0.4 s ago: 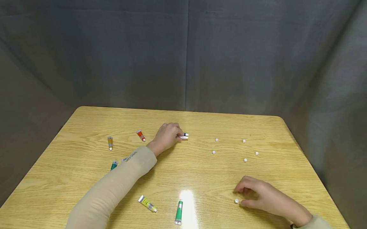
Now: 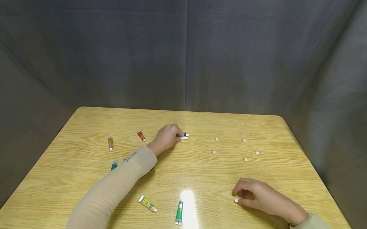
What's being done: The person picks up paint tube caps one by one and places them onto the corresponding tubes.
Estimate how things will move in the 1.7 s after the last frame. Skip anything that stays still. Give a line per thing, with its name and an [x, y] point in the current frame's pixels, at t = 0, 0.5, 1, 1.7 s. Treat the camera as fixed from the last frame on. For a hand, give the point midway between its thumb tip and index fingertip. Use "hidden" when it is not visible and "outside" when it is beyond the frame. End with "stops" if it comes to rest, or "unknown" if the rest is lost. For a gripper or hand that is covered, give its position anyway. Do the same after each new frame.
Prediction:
small white cap: [236, 200] [234, 201] [235, 201] [236, 191]
left hand: [183, 138] [184, 137] [184, 137] [175, 133]

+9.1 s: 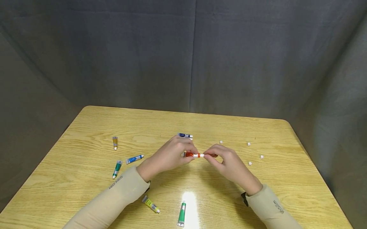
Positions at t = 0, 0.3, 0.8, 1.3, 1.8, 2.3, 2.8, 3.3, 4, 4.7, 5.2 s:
red paint tube: [192, 155] [191, 154] [193, 155] [192, 154] [193, 154] [195, 151] [199, 149] [191, 142] [185, 138] [186, 140] [186, 142]
small white cap: [202, 155] [202, 155] [203, 156] [203, 155] [204, 154] [204, 151] [205, 149] [200, 142] [194, 138] [192, 140] [191, 142]
left hand: [196, 155] [195, 154] [197, 155] [196, 154] [197, 154] [199, 151] [199, 147] [196, 142] [190, 139] [189, 140] [187, 141]
right hand: [203, 154] [204, 154] [203, 156] [202, 155] [203, 155] [205, 152] [204, 149] [209, 146] [216, 146] [217, 151] [216, 157]

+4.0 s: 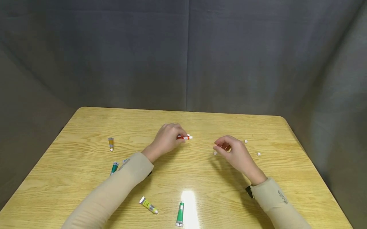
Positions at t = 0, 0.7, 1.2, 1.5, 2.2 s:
right hand: [213, 145] [215, 150] [213, 155] stops

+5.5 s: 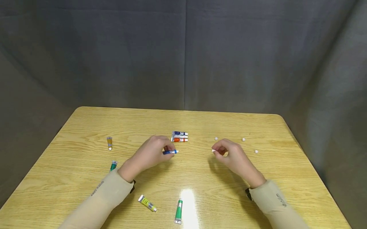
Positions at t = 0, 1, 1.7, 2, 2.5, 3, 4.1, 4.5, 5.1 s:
light blue paint tube: [170, 152] [187, 155] [187, 155] [188, 154] stops
small white cap: [213, 150] [197, 155] [196, 154] stops
left hand: [175, 152] [191, 153] [193, 153] stops
right hand: [212, 149] [198, 153] stops

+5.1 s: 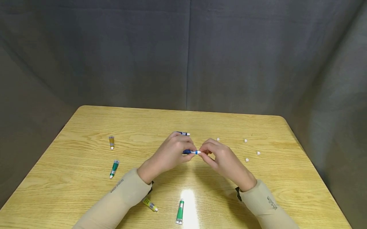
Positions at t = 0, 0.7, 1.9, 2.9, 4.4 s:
light blue paint tube: [190, 152] [186, 150] [182, 145] stops
small white cap: [199, 152] [195, 150] [187, 145] stops
left hand: [195, 151] [191, 150] [185, 146] [185, 145] [155, 134]
right hand: [199, 152] [209, 146] [218, 137] [213, 140] [213, 133]

